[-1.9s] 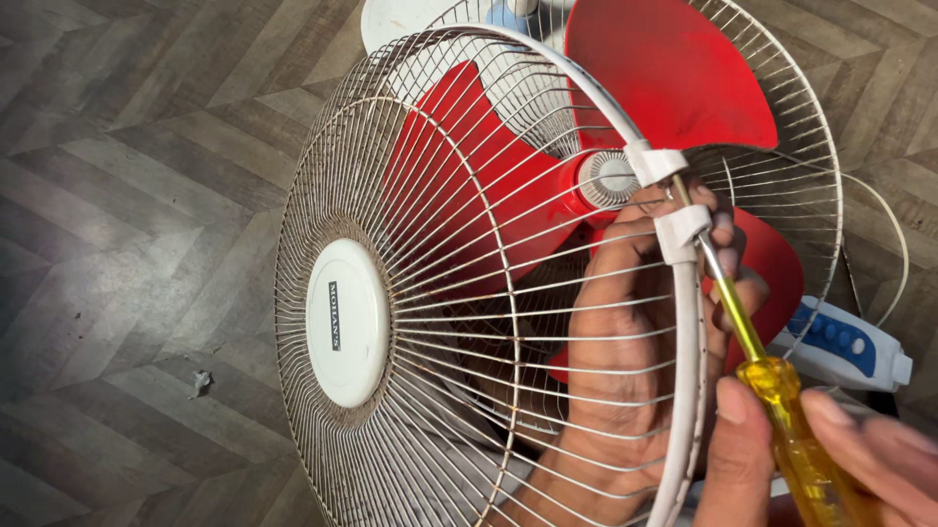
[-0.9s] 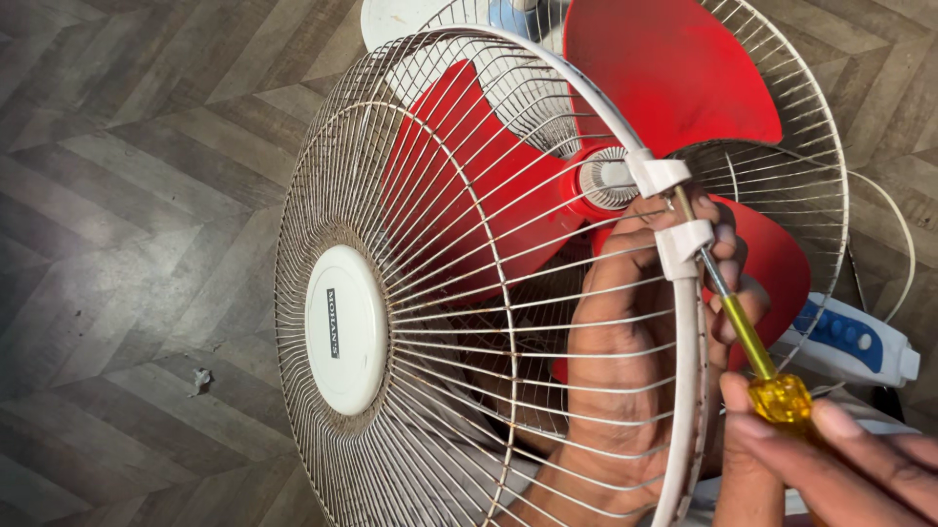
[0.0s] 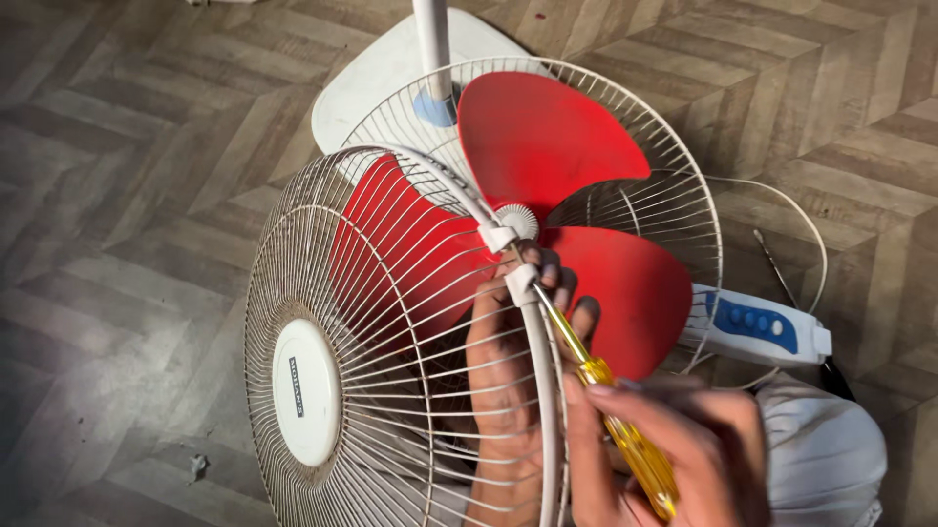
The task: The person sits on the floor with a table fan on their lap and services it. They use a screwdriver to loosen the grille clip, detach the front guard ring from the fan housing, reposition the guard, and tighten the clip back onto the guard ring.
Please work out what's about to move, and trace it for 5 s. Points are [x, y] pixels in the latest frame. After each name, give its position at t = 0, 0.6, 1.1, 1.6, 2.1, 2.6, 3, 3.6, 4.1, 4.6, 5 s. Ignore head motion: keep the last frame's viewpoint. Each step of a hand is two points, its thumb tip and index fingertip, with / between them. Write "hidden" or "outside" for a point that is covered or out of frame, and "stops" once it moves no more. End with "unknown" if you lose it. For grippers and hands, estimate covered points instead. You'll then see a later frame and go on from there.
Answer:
white wire front fan guard with rim ring: [366, 366] [359, 379] [356, 384] [357, 380] [359, 380] [359, 380] [363, 378] [361, 379] [356, 384] [349, 384] [333, 387]
yellow-handled screwdriver: [604, 392] [595, 393] [592, 381] [599, 379] [593, 376] [603, 373] [604, 377] [614, 385] [657, 388] [707, 345] [618, 361]
left hand: [500, 270]/[534, 260] [487, 271]/[524, 258] [486, 271]/[523, 262] [491, 266]/[529, 256] [488, 263]/[528, 252] [495, 261]/[527, 256] [502, 263]/[535, 255] [499, 268]/[532, 262] [502, 265]/[528, 263] [508, 269]/[522, 262] [529, 286]/[537, 276]
right hand: [578, 383]/[621, 395] [577, 373]/[613, 374] [595, 368]/[620, 370] [574, 377]/[599, 369] [578, 366]/[600, 370] [599, 360]/[618, 348] [585, 363]/[600, 367] [592, 368]/[640, 368] [637, 384]/[668, 369] [710, 388]/[660, 342] [581, 346]/[604, 299]

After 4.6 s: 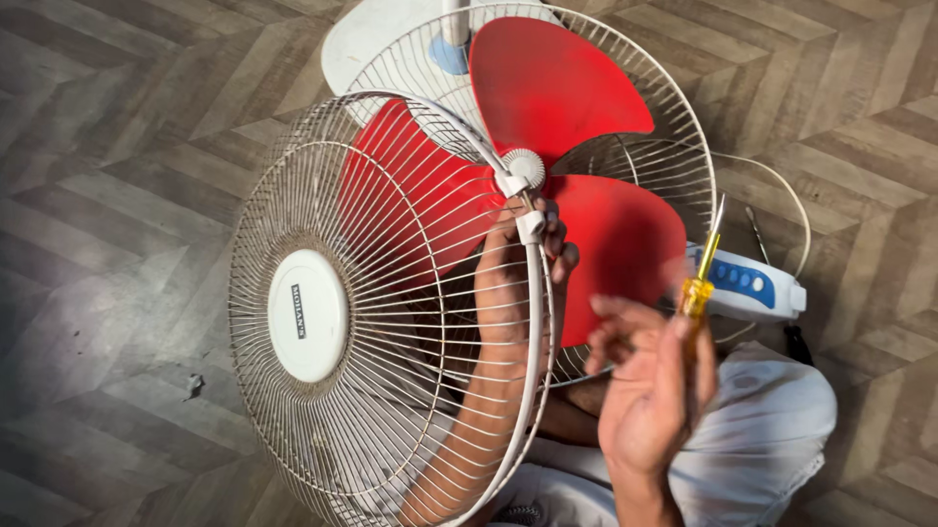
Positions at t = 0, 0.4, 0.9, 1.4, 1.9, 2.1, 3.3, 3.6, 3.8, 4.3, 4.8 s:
white wire front fan guard with rim ring: [359, 310] [341, 318] [329, 321] [365, 314] [379, 309] [384, 308] [458, 242] [510, 175] [503, 175] [490, 172] [494, 169]
yellow-handled screwdriver: [698, 290] [612, 306] [607, 317] [655, 306] [666, 298] [682, 290] [770, 270] [770, 213] [765, 211] [765, 217] [775, 216]
left hand: [516, 212]/[530, 206] [533, 235]/[542, 226] [509, 291]/[535, 283] [85, 447]/[121, 392] [180, 362]/[226, 338] [195, 342]/[232, 333] [215, 253]/[237, 248] [274, 174]/[287, 173] [267, 174]/[275, 178] [264, 170]/[279, 172] [268, 162]/[282, 160]
right hand: [696, 328]/[654, 288] [579, 290]/[604, 248] [563, 296]/[598, 283] [601, 285]/[645, 280] [602, 276]/[650, 268] [616, 266]/[671, 259] [720, 236]/[760, 240] [733, 184]/[770, 187] [726, 180]/[759, 190] [720, 182]/[753, 193] [717, 185]/[758, 190]

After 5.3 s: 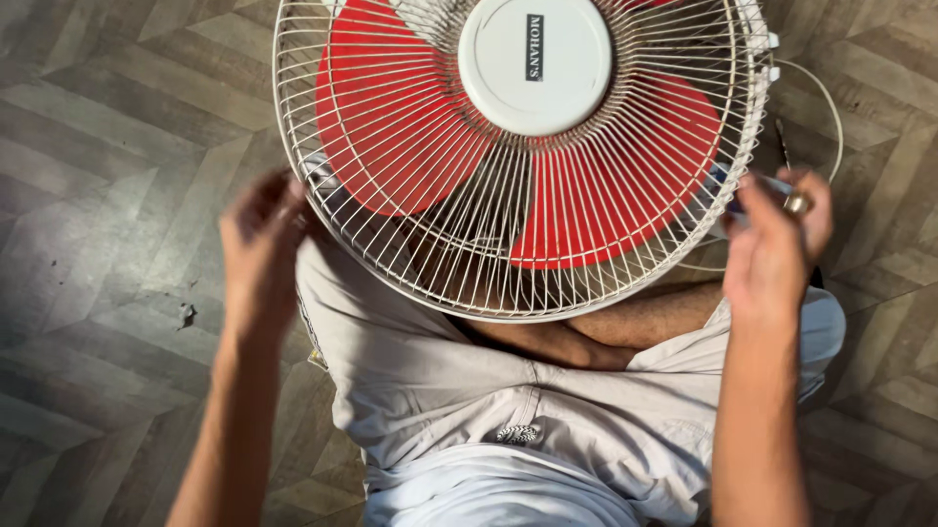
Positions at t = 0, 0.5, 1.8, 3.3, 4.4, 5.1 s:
white wire front fan guard with rim ring: [532, 73] [532, 86] [540, 87] [512, 92] stops
yellow-handled screwdriver: [791, 202] [759, 245] [773, 269] [761, 192] [768, 205] [758, 203]
left hand: [294, 186]/[300, 165] [341, 256]/[337, 238] [336, 254]/[324, 231] [247, 123]/[268, 86] [273, 104]/[279, 72] [270, 104]/[278, 74]
right hand: [747, 187]/[785, 175] [713, 227]/[753, 224] [730, 246]/[756, 251] [739, 177]/[759, 173] [744, 183]/[766, 190] [736, 181]/[758, 184]

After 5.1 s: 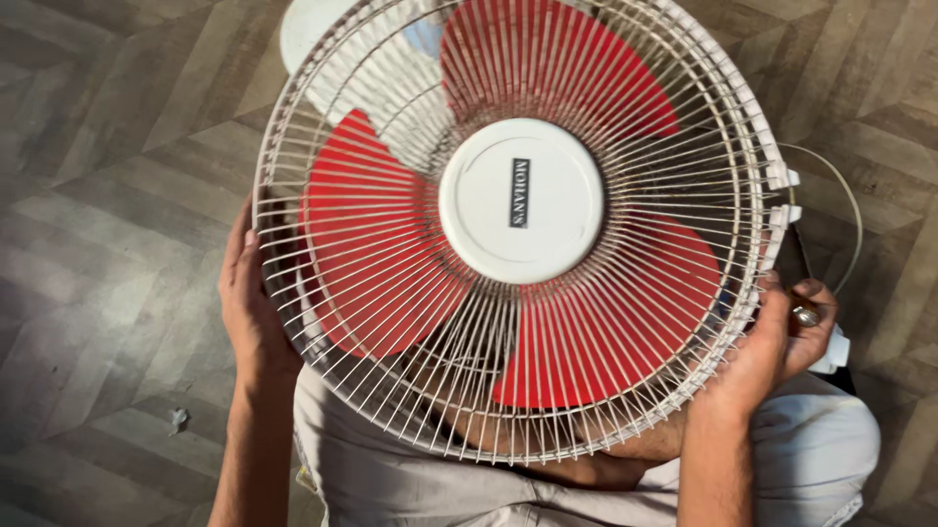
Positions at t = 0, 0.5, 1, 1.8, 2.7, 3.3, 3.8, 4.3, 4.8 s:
white wire front fan guard with rim ring: [522, 203] [542, 199] [550, 192] [537, 191] [535, 181] [589, 200] [584, 187] [589, 188] [592, 203]
yellow-handled screwdriver: [803, 312] [813, 314] [823, 309] [751, 424] [889, 387] hidden hidden hidden hidden
left hand: [251, 235]/[261, 192] [254, 233]/[275, 228] [301, 350]/[304, 326] [309, 337]/[307, 316] [237, 191]/[267, 182] outside/[414, 9] outside outside outside
right hand: [774, 284]/[801, 289] [785, 283]/[810, 289] [794, 275]/[815, 274] [694, 402]/[746, 396] [833, 327]/[885, 350] outside outside outside outside

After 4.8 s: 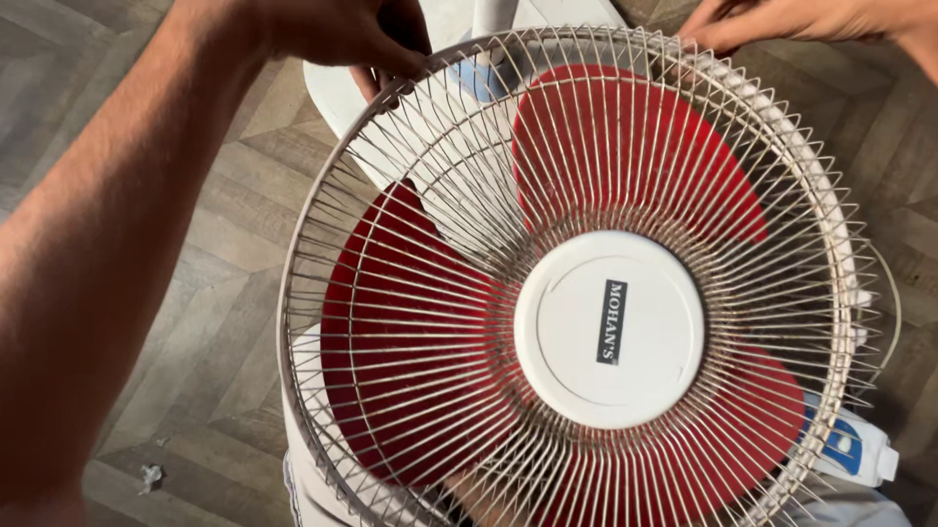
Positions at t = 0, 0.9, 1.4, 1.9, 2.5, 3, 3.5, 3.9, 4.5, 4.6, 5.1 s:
white wire front fan guard with rim ring: [604, 325] [615, 329] [612, 335] [605, 348] [611, 355] [615, 358] [603, 357] [608, 357] [606, 318] [609, 315] [631, 321]
yellow-handled screwdriver: hidden [742, 2] [728, 8] [725, 37] [708, 35] [713, 40] [718, 27] [749, 16] [760, 15] [755, 12] outside
left hand: [426, 62]/[418, 53] [435, 67]/[430, 78] [436, 76]/[434, 82] [439, 86]/[436, 94] [442, 86]/[439, 97] [447, 84]/[437, 97] [434, 88]/[427, 103] [424, 89]/[424, 107] [303, 176]/[304, 166] [307, 179]/[304, 173] [323, 186]/[324, 188]
right hand: [705, 29]/[683, 37] [703, 47]/[718, 27] [700, 55]/[705, 23] [717, 80]/[696, 51] [709, 85]/[681, 48] [712, 85]/[680, 55] [703, 80]/[704, 53] [714, 76]/[723, 35] [728, 61]/[748, 33] [714, 53]/[732, 30] [697, 51]/[715, 33]

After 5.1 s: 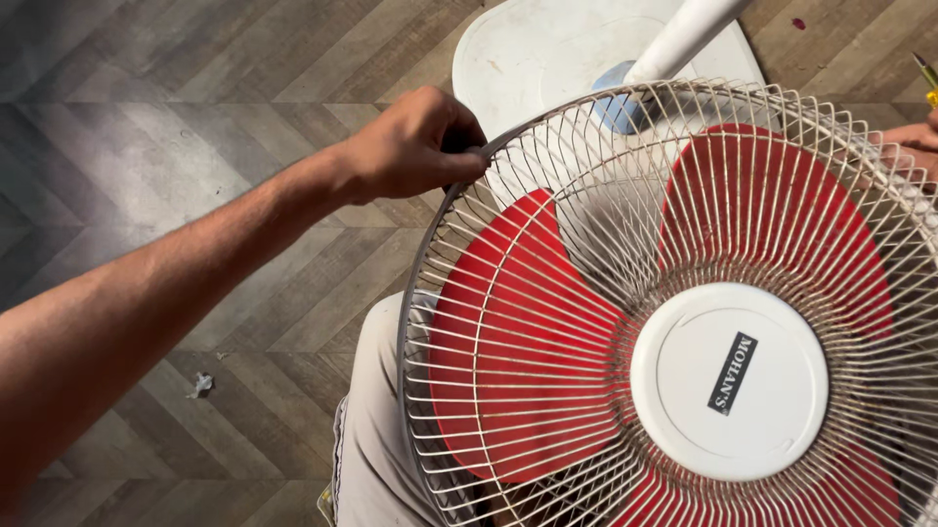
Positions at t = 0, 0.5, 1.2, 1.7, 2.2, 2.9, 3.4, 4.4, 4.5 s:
white wire front fan guard with rim ring: [724, 378] [737, 377] [679, 334] [631, 293] [656, 294] [687, 301] [711, 286] stops
yellow-handled screwdriver: [931, 91] [916, 83] outside outside outside outside outside outside outside
left hand: [482, 166]/[478, 169] [474, 200]/[475, 187] [429, 202]/[431, 187] [370, 293]/[370, 271] [367, 331]/[364, 303] [386, 328]/[394, 305] [406, 301]/[410, 288] [446, 171]/[450, 166] [440, 168]/[447, 166]
right hand: [855, 136]/[883, 123] [844, 133]/[877, 124] outside outside outside outside [926, 418]/outside [933, 428]/outside [933, 430]/outside

